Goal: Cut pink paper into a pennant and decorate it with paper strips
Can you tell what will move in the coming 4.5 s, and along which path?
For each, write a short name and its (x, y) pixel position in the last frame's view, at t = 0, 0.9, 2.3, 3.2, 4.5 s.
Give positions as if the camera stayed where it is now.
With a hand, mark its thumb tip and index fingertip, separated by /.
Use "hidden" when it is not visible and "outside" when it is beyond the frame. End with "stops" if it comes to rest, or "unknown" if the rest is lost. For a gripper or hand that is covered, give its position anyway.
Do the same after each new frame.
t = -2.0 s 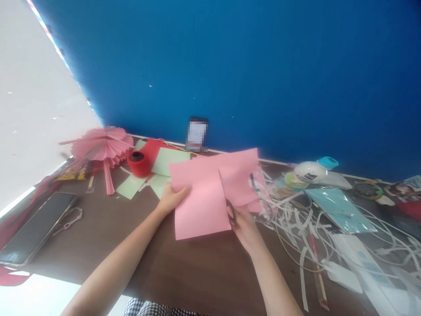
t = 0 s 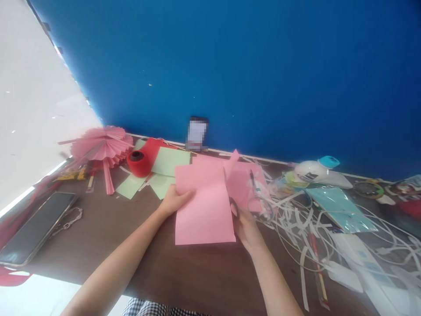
left hand: (194, 190)/(194, 189) (195, 192)/(194, 190) (196, 195)/(196, 193) (197, 196)/(197, 194) (199, 198)/(198, 193)

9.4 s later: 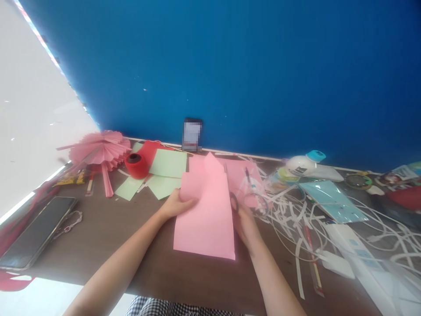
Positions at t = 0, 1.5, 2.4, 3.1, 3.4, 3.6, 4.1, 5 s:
pink paper sheet: (205, 211) (172, 173) (206, 215) (210, 211) (210, 211) (211, 211) (213, 207) (212, 220)
black-handled scissors: (232, 193) hidden (250, 198) stops
large green paper sheet: (168, 163) (168, 163) (168, 163) (168, 163) (168, 163) (168, 163) (168, 163) (169, 154)
left hand: (196, 200)/(196, 196) (181, 182)/(179, 175) (187, 188)/(174, 168) (199, 223)/(203, 200) (198, 222)/(202, 202) (198, 220)/(202, 203) (197, 213)/(196, 214) (170, 179)/(171, 168)

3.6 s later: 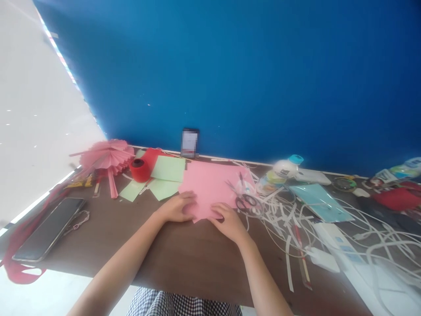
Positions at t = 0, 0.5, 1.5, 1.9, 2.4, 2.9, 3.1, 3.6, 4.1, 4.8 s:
large green paper sheet: (168, 169) (168, 169) (168, 158) (103, 167) (104, 168) (104, 168) (105, 167) (101, 165) stops
green paper strip: (134, 190) (134, 190) (134, 190) (134, 190) (133, 188) (122, 178) (124, 179) (137, 189) (183, 201) (198, 197)
red thread spool: (140, 170) (140, 170) (140, 170) (140, 170) (140, 170) (134, 171) (136, 168) (128, 169) stops
left hand: (195, 219)/(199, 203) (194, 212)/(193, 214) (170, 181)/(171, 171) (111, 176)/(101, 165) (130, 199)/(131, 204) (116, 183)/(120, 177) (106, 177)/(108, 170) (133, 177)/(138, 179) (182, 186)/(181, 190) (180, 188)/(184, 192)
right hand: (210, 215)/(209, 211) (211, 213)/(210, 215) (211, 212)/(211, 209) (211, 211)/(211, 210) (211, 212)/(211, 210) (211, 212)/(211, 209) (211, 211)/(211, 209) (211, 211)/(210, 211) (206, 214)/(204, 204) (214, 204)/(207, 203)

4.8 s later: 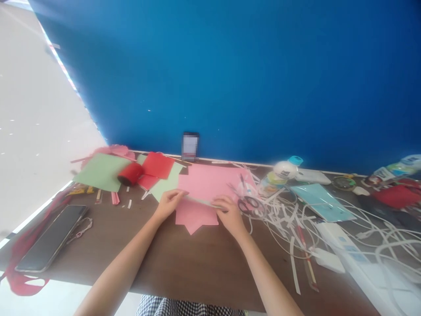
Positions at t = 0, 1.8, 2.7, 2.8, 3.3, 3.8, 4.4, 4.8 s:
green paper strip: (201, 201) (198, 202) (199, 205) (199, 206) (200, 207) (198, 206) (199, 209) (198, 211)
left hand: (183, 192)/(187, 196) (183, 191)/(186, 193) (183, 194)/(185, 193) (183, 195)/(185, 194) (185, 196)/(185, 196) (186, 193)/(182, 192) (189, 195)/(184, 194) (193, 201)/(187, 196)
right hand: (217, 207)/(211, 206) (215, 201)/(214, 201) (216, 201)/(214, 198) (216, 201)/(214, 199) (217, 202)/(214, 201) (216, 204)/(212, 202) (211, 203)/(209, 203) (210, 204)/(209, 204)

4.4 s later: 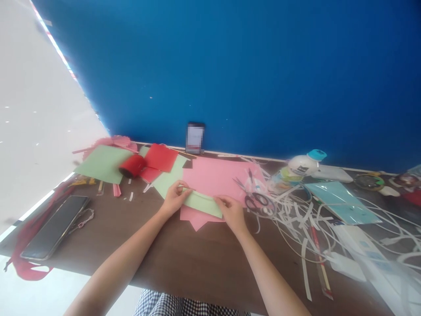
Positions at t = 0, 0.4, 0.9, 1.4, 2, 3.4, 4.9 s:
left hand: (192, 190)/(187, 188) (196, 196)/(190, 191) (196, 200)/(195, 193) (197, 201)/(199, 199) (194, 193)/(193, 193) (199, 199)/(199, 199) (190, 188)/(196, 188)
right hand: (216, 198)/(214, 199) (215, 200)/(213, 200) (215, 200)/(214, 202) (210, 202)/(209, 203) (220, 195)/(219, 196) (210, 203)/(209, 204) (226, 194)/(224, 198)

